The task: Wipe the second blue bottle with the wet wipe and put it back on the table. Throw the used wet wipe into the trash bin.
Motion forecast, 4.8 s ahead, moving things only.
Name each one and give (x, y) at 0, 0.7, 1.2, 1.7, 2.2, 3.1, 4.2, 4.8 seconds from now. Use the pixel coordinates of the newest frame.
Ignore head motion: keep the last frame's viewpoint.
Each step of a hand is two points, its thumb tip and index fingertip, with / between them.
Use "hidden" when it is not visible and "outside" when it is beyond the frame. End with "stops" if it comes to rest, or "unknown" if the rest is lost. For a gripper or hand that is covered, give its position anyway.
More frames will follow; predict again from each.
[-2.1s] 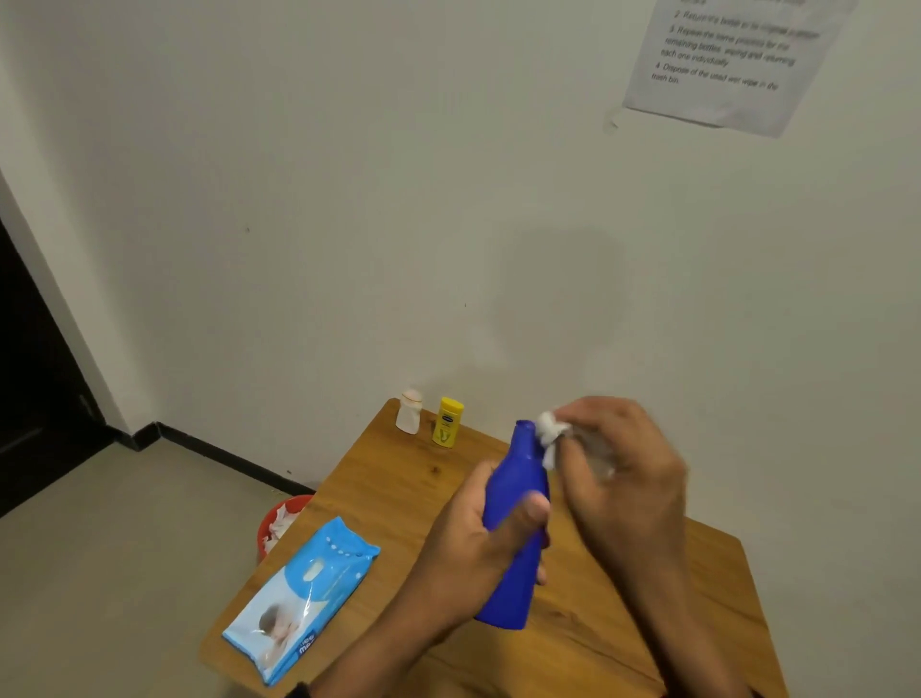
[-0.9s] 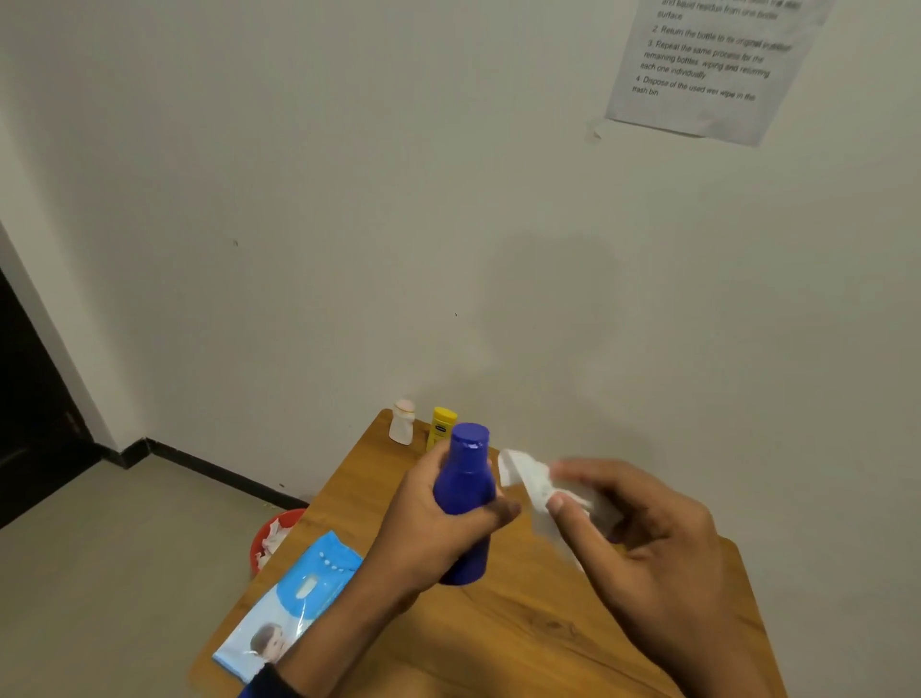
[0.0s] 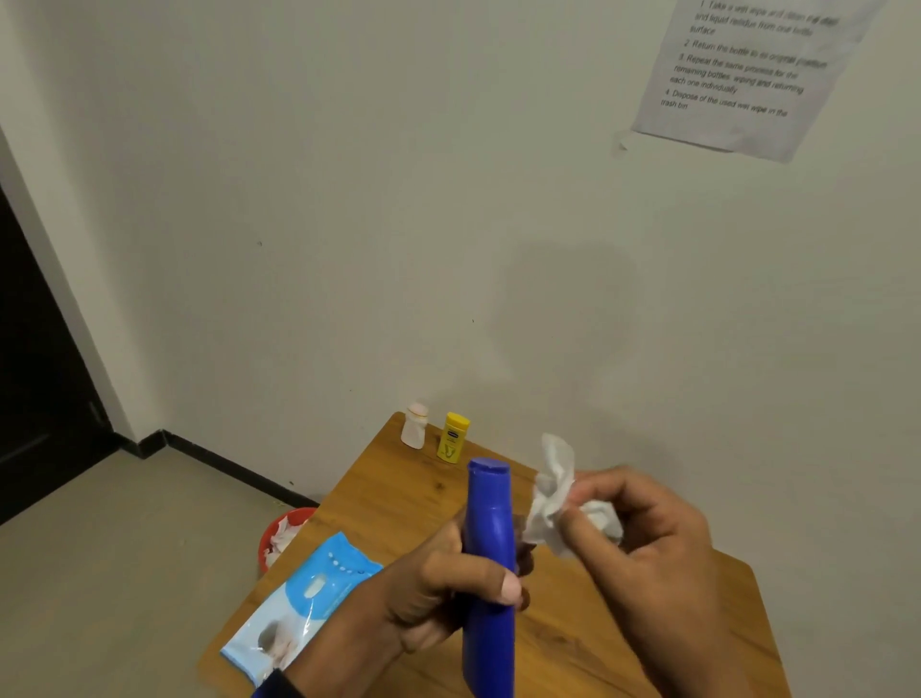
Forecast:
blue plastic bottle: (489, 576) (490, 541) (466, 559) (457, 519) (515, 533) (773, 572) (720, 574) (718, 572)
white wet wipe: (557, 499) (513, 527) (493, 470) (499, 471) (576, 491) (878, 667) outside outside
left hand: (519, 599)/(534, 519) (491, 517)/(513, 462) (481, 490)/(481, 479) (486, 438)/(481, 436) (517, 457)/(557, 470) (793, 559)/(788, 539) (731, 562)/(728, 539) outside
right hand: (552, 520)/(565, 510) (516, 522)/(517, 505) (500, 481)/(501, 465) (506, 479)/(501, 465) (575, 512)/(573, 492) (893, 679)/(895, 663) outside outside

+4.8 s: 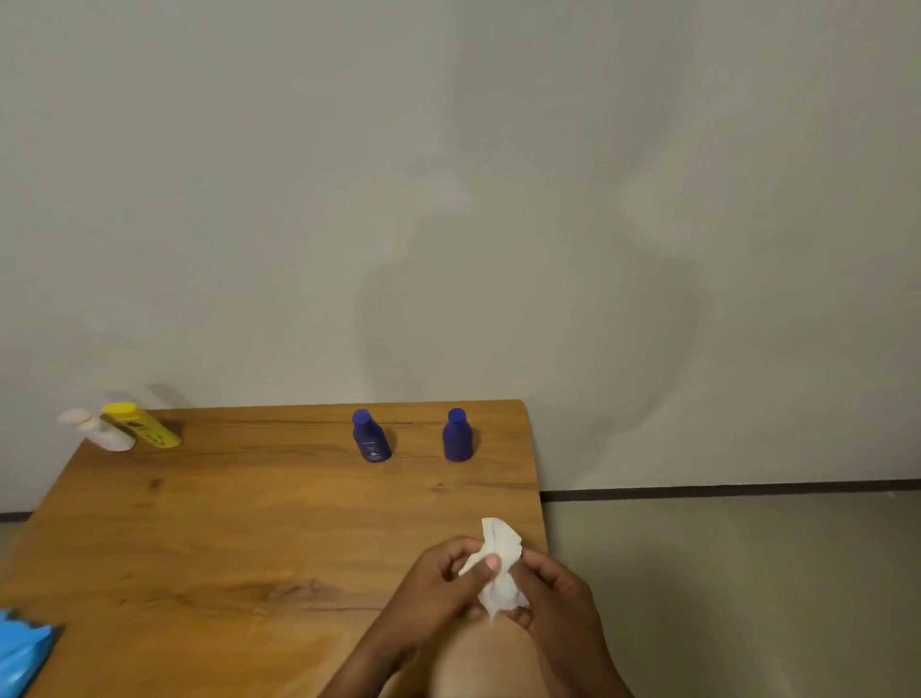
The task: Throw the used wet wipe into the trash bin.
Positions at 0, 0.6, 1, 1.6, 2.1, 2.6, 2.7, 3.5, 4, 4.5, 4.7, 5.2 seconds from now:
white wet wipe: (498, 564) (241, 694) outside outside outside outside outside outside outside outside outside (7, 550)
left hand: (499, 561)/(503, 561) (223, 675)/(265, 664) outside outside outside outside outside outside outside outside outside outside
right hand: (508, 569)/(496, 561) (245, 665)/(254, 658) outside outside outside outside outside outside outside outside outside (48, 543)/(42, 548)

